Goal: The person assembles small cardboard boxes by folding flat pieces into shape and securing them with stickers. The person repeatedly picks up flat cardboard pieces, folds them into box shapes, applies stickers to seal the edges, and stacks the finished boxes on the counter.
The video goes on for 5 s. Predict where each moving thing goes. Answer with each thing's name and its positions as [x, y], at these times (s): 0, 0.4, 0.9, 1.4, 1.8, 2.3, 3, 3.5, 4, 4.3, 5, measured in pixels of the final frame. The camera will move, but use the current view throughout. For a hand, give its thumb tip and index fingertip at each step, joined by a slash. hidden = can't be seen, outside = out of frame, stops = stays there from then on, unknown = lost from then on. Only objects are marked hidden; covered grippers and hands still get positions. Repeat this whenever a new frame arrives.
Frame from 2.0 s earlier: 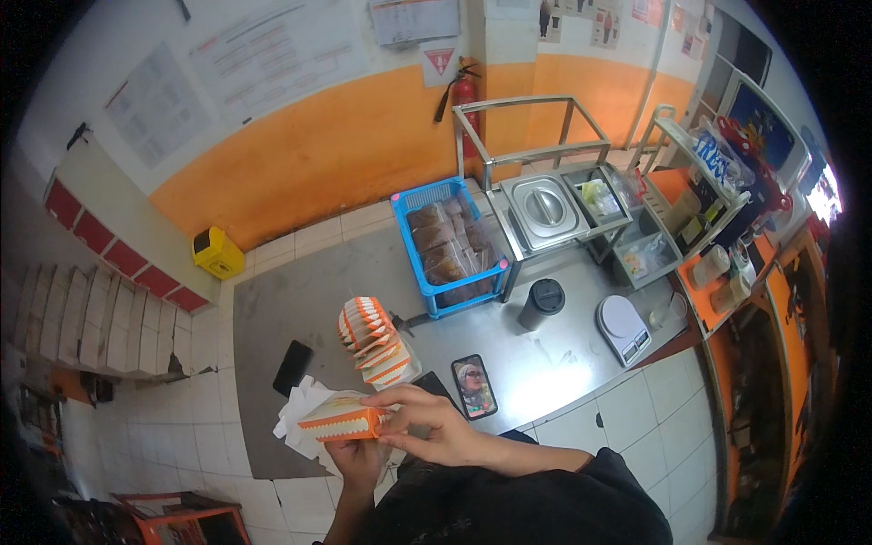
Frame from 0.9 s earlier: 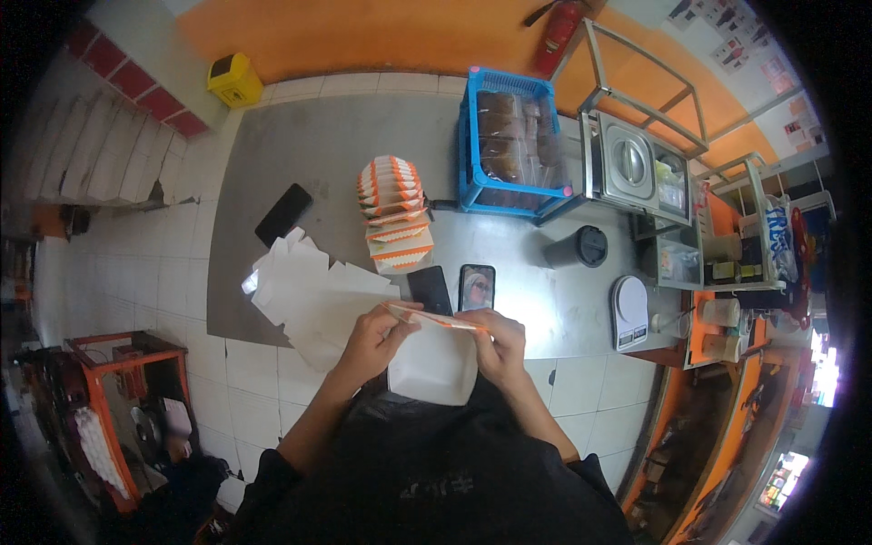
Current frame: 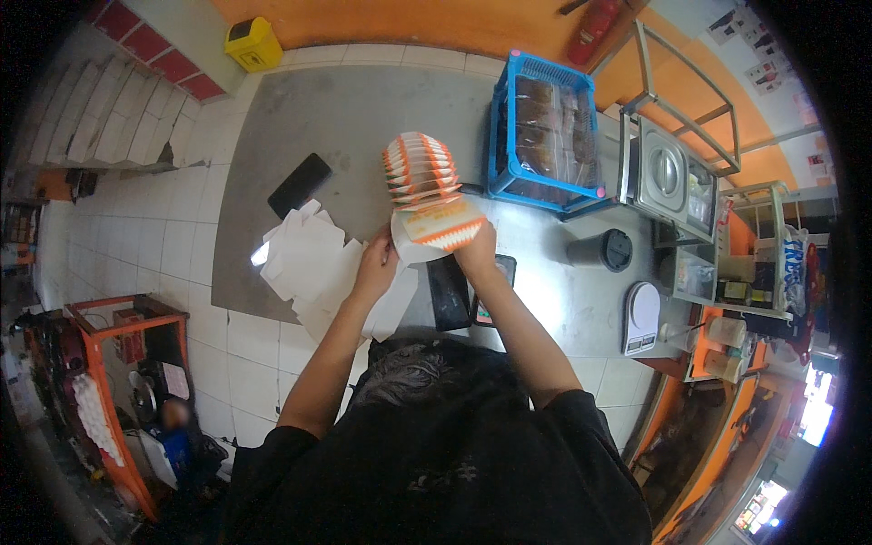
orange, white and green cardboard box: [334, 283] [334, 283] [334, 283] [339, 286] [335, 288] [338, 320] [344, 352] [309, 403] [393, 402] [402, 354] [339, 384]
left hand: [394, 248]/[390, 219] [411, 220]/[390, 194] [412, 227]/[380, 188] [390, 312]/[383, 290] [354, 298]/[366, 285] [379, 304]/[373, 285] [396, 324]/[384, 292] [378, 368]/[367, 337] [406, 370]/[400, 339] [414, 375]/[410, 348] [392, 361]/[392, 337]
right hand: [444, 221]/[450, 215] [441, 216]/[464, 188] [436, 224]/[462, 186] [453, 296]/[455, 272] [419, 312]/[389, 284] [427, 364]/[409, 311] [432, 332]/[433, 323] [398, 387]/[401, 375] [435, 340]/[425, 319] [447, 338]/[441, 326] [404, 374]/[398, 366]

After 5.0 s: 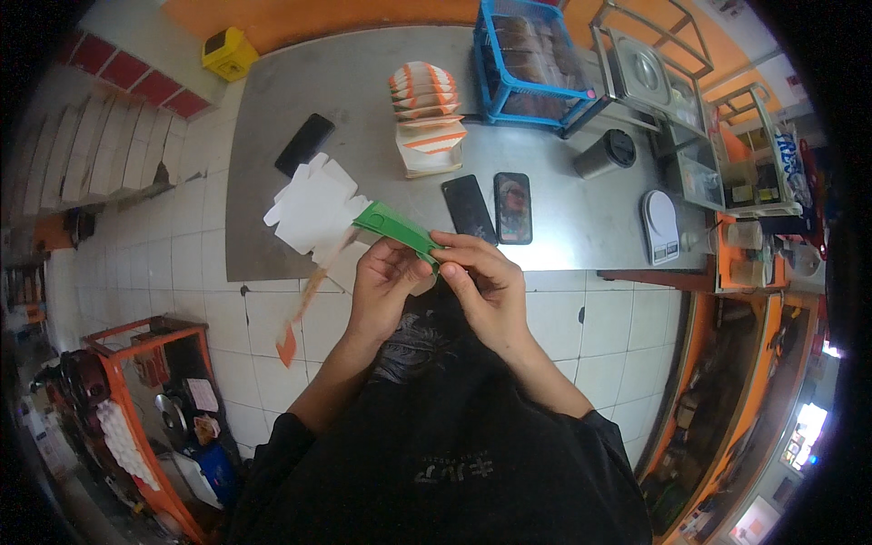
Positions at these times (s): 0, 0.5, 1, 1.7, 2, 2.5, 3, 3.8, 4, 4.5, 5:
orange, white and green cardboard box: [375, 252] [466, 268] [359, 219] [390, 238] [390, 238] [374, 238] [386, 227] [397, 238] [401, 242] [401, 233] [430, 218]
left hand: [426, 263]/[422, 241] [431, 296]/[434, 267] [411, 260]/[409, 247] [427, 269]/[423, 244] [424, 271]/[422, 243] [418, 273]/[407, 227] [432, 259]/[418, 222] [433, 264]/[425, 236] [433, 275]/[427, 243] [461, 308]/[444, 238] [402, 241]/[406, 228]
right hand: [442, 270]/[433, 263] [490, 248]/[479, 220] [429, 276]/[434, 223] [441, 269]/[442, 256] [440, 274]/[441, 260] [430, 293]/[427, 259] [450, 239]/[444, 218] [434, 259]/[435, 252] [436, 271]/[437, 266] [445, 255]/[462, 239] [422, 298]/[431, 222]

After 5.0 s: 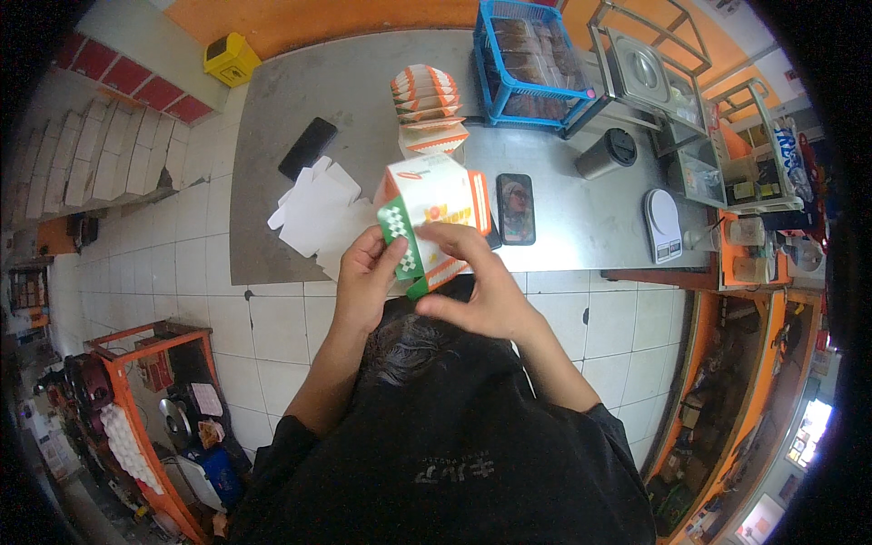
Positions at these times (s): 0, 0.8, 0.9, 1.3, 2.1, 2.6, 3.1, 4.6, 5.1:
orange, white and green cardboard box: [433, 218] [376, 239] [371, 249] [361, 216] [344, 205] [344, 203] [383, 167] [369, 233] [369, 227]
left hand: [406, 242]/[410, 228] [389, 235]/[398, 223] [397, 239]/[397, 228] [417, 253]/[421, 230] [417, 261]/[414, 230] [410, 252]/[409, 230] [398, 260]/[403, 240] [401, 255]/[393, 243] [387, 255]/[379, 239]
right hand: [426, 297]/[435, 222] [429, 295]/[424, 276] [434, 277]/[436, 258] [439, 265]/[442, 250] [441, 253]/[437, 252] [421, 246]/[423, 229] [434, 252]/[458, 172] [431, 251]/[424, 240] [409, 279]/[407, 256]

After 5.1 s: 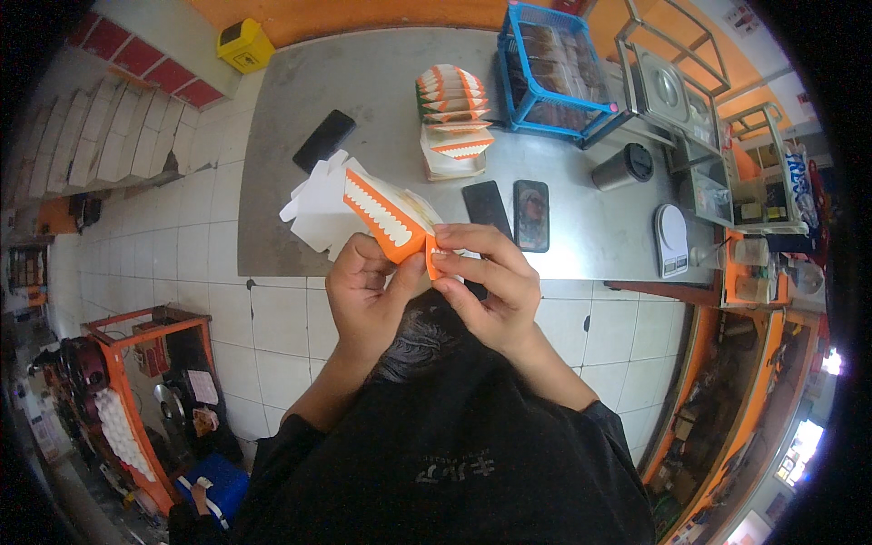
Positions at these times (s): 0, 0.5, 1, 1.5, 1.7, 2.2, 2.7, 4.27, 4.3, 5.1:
orange, white and green cardboard box: [398, 229] [406, 229] [416, 251] [451, 243] [463, 278] [453, 281] [462, 260] [472, 155] [464, 151] [464, 151]
left hand: [413, 259]/[406, 242] [418, 255]/[415, 233] [434, 271]/[429, 249] [448, 273]/[457, 251] [431, 259]/[434, 235] [428, 244]/[431, 245] [437, 237]/[438, 230] [421, 171]/[399, 151] [407, 181]/[384, 161] [356, 270]/[342, 265]
right hand: [435, 285]/[437, 262] [443, 285]/[441, 261] [456, 281]/[451, 261] [458, 269]/[464, 228] [488, 245]/[487, 225] [494, 254]/[482, 252] [499, 242]/[492, 233] [494, 162]/[511, 142] [501, 172]/[515, 151] [413, 238]/[420, 219]

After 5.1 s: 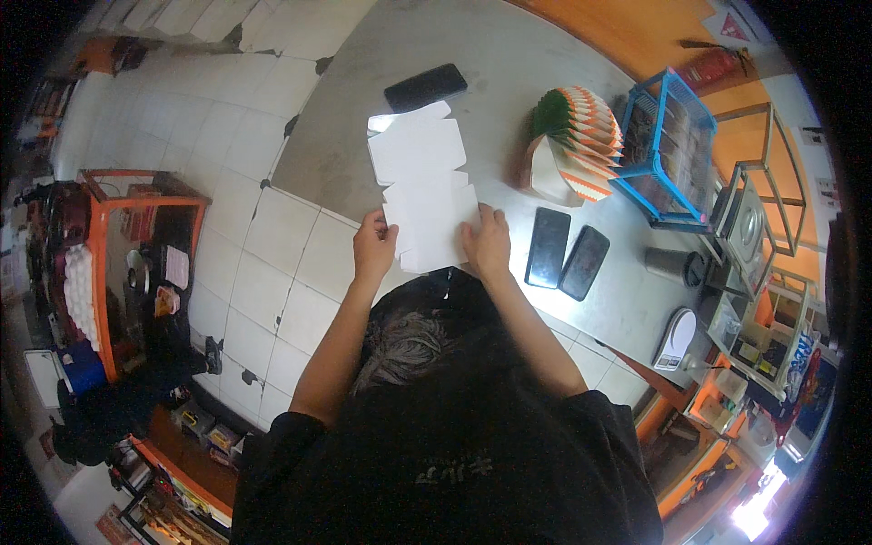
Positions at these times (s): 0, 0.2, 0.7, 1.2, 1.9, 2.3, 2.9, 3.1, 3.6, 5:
orange, white and green cardboard box: [425, 191] [427, 202] [425, 215] [428, 220] [432, 223] [431, 223] [420, 222] [405, 219] [438, 203] [429, 196]
flat white cardboard blanks: [420, 180] [424, 197] [422, 212] [423, 217] [423, 219] [422, 220] [408, 222] [391, 220] [423, 206] [415, 184]
left hand: [396, 229]/[383, 217] [414, 248]/[398, 239] [382, 216]/[370, 215] [397, 224]/[387, 226] [406, 216]/[383, 208] [407, 217]/[387, 208] [381, 205]/[379, 205] [389, 203]/[387, 190] [398, 196]/[385, 184] [436, 270]/[442, 253]
right hand: [467, 226]/[481, 210] [475, 228]/[489, 206] [440, 174]/[448, 155] [436, 179]/[446, 158] [437, 176]/[431, 160] [434, 174]/[431, 158] [429, 206]/[425, 174] [418, 257]/[417, 199] [473, 190]/[472, 153] [465, 245]/[471, 230]

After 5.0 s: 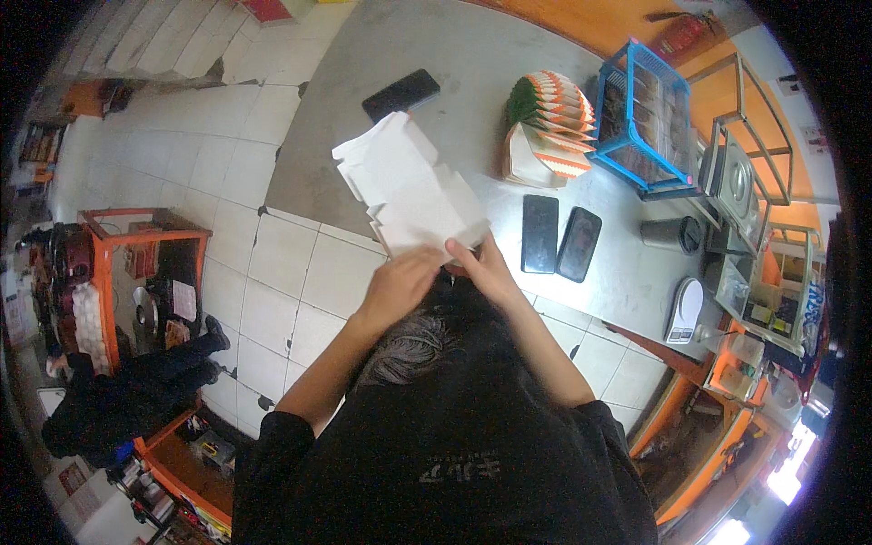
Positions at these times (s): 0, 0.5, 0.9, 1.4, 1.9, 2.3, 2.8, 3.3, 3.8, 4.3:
orange, white and green cardboard box: [416, 198] [374, 226] [323, 272] [343, 308] [445, 261] [361, 282] [383, 221] [385, 241] [398, 237] [434, 196]
left hand: [431, 268]/[435, 251] [361, 225]/[367, 215] [404, 261]/[392, 241] [412, 295]/[401, 271] [448, 299]/[445, 272] [434, 273]/[419, 249] [446, 269]/[444, 255] [453, 266]/[458, 252] [460, 262]/[466, 245] [468, 255]/[467, 241]
right hand: [456, 241]/[461, 227] [452, 270]/[423, 233] [410, 285]/[413, 247] [428, 281]/[425, 268] [453, 251]/[447, 229] [453, 270]/[453, 261] [457, 265]/[457, 260] [472, 270]/[478, 263] [472, 266]/[488, 259] [480, 271]/[504, 220]

